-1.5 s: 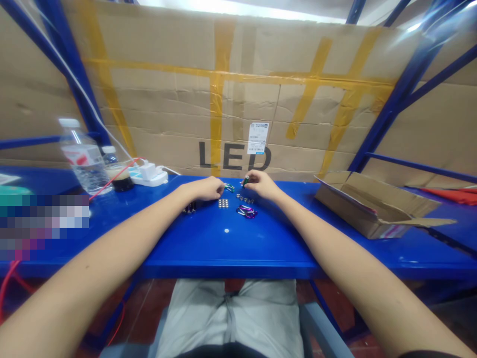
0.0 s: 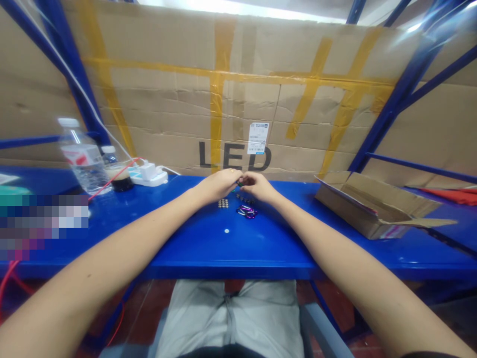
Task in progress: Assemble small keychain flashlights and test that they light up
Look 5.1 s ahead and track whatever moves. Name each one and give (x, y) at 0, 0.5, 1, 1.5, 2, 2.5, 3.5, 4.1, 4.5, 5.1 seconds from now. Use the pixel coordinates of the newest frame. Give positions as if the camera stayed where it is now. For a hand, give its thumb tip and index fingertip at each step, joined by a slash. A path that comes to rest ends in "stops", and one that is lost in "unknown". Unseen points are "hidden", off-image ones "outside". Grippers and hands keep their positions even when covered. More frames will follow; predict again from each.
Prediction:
green keychain flashlight: (241, 183) (239, 182) (228, 179) (229, 179) (237, 180) (238, 180) (239, 181) (240, 180) (234, 180) (238, 196)
silver flashlight end cap: hidden (251, 201) (251, 196) (253, 191) (244, 178) (242, 178) (244, 181) (244, 180) (240, 181) (243, 198)
left hand: (237, 183)/(241, 182) (238, 185)/(239, 180) (230, 171)/(231, 170) (232, 173)/(233, 173) (239, 182)/(240, 181) (238, 177)/(235, 187) (240, 180)/(243, 184) (241, 181)/(245, 183) (237, 183)/(238, 184) (241, 204)/(236, 205)
right hand: (241, 189)/(240, 183) (239, 189)/(240, 183) (248, 194)/(253, 192) (251, 196)/(256, 194) (246, 180)/(247, 183) (243, 181)/(244, 184) (243, 183)/(248, 185) (245, 181)/(250, 182) (243, 188)/(248, 191) (250, 210)/(257, 208)

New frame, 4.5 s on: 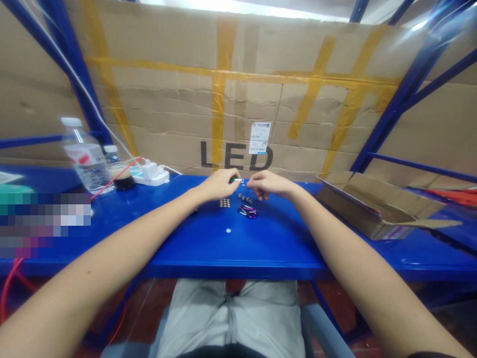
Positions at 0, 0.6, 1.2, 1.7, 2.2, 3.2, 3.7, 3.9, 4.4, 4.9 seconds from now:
green keychain flashlight: (236, 180) (240, 196) (236, 195) (237, 192) (235, 171) (234, 169) (237, 175) (237, 175) (240, 173) (237, 170)
silver flashlight end cap: (242, 181) (245, 198) (243, 196) (243, 194) (239, 170) (241, 169) (242, 176) hidden hidden hidden
small metallic carabiner clip: (246, 209) (248, 207) (245, 204) (244, 199) (242, 176) (245, 177) hidden hidden hidden hidden
left hand: (239, 183)/(239, 184) (243, 204)/(238, 205) (236, 203)/(236, 204) (239, 197)/(238, 201) (240, 174)/(238, 179) (233, 170)/(235, 168) (237, 174)/(241, 176) (236, 176)/(239, 178) (240, 170)/(237, 167) (216, 139)/(237, 156)
right hand: (244, 188)/(250, 191) (251, 210)/(259, 208) (248, 207)/(252, 207) (246, 203)/(245, 201) (242, 176)/(240, 176) (246, 177)/(247, 180) (251, 178)/(245, 182) (252, 177)/(244, 180) (240, 178)/(239, 173) (244, 172)/(240, 173)

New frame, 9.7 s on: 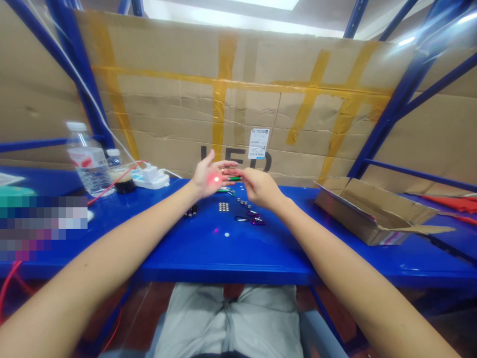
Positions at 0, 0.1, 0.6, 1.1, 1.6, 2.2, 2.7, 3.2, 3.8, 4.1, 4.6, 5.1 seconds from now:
green keychain flashlight: (236, 178) (236, 179) (234, 177) (231, 188) (230, 187) (230, 182) (223, 179) (220, 186) stops
black keychain flashlight body: (195, 210) (195, 210) (195, 210) (195, 210) (195, 210) (195, 210) (195, 210) (195, 210) (220, 192) (233, 183) (242, 182) (238, 185)
small metallic carabiner clip: hidden hidden hidden (240, 188) (238, 187) (240, 181) (233, 179) (232, 187) (231, 187) hidden hidden hidden
left hand: (214, 148)/(237, 164) (214, 148)/(237, 164) (236, 166)/(237, 173) (227, 188)/(227, 188) (225, 187)/(224, 188) (229, 182)/(226, 183) (217, 181)/(219, 180) (210, 183)/(215, 183) unknown
right hand: (242, 179)/(232, 174) (241, 179)/(231, 174) (242, 178)/(236, 172) (242, 188)/(239, 192) (240, 189)/(238, 187) (242, 187)/(239, 181) (235, 179)/(229, 179) (241, 184)/(232, 182) (250, 182)/(244, 185) (231, 185)/(232, 188) (239, 184)/(242, 187) (234, 185)/(239, 187)

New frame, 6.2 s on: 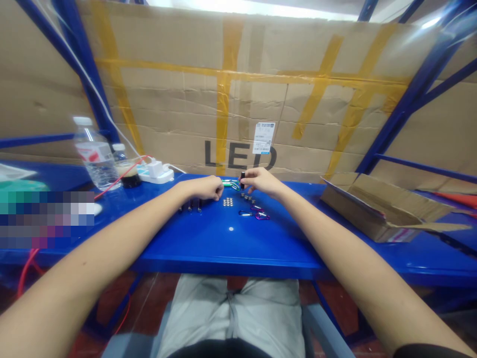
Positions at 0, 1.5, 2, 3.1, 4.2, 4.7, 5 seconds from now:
black keychain flashlight body: (243, 179) (240, 180) (241, 177) (238, 183) (236, 186) stops
silver button battery: (221, 193) (239, 174) hidden hidden hidden hidden hidden
silver button battery: (224, 202) (224, 202) hidden (224, 201) (222, 193) (230, 182) (235, 183)
left hand: (216, 199)/(217, 200) (238, 182)/(242, 178) (230, 181)/(245, 174) (228, 197)/(230, 199) (220, 196)/(222, 197) (227, 188)/(230, 186) (234, 188)/(239, 184)
right hand: (238, 182)/(241, 184) (239, 185)/(233, 180) (240, 183)/(237, 180) (240, 185)/(234, 184) (237, 192)/(234, 190) (237, 194)/(232, 193) (236, 195)/(231, 193)

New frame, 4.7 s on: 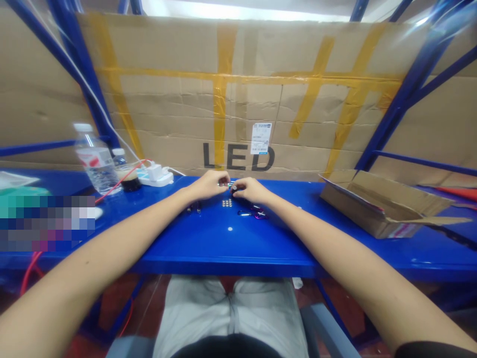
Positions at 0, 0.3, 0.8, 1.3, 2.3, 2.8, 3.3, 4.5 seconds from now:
black keychain flashlight body: (233, 190) (233, 189) (233, 188) (232, 190) (233, 189) (233, 190) (232, 187) (224, 174)
silver button battery: (223, 206) (223, 206) (223, 206) (223, 206) (218, 194) (228, 183) (232, 182) hidden
left hand: (226, 189)/(228, 187) (232, 188)/(238, 184) (230, 188)/(235, 185) (229, 196)/(226, 196) (213, 196)/(216, 198) (224, 188)/(229, 186) (231, 189)/(237, 186) (226, 171)/(227, 167)
right hand: (235, 195)/(231, 193) (234, 195)/(230, 194) (235, 195)/(231, 193) (234, 195)/(232, 194) (234, 195)/(231, 193) (234, 196)/(231, 194) (234, 196)/(229, 193) (253, 199)/(252, 200)

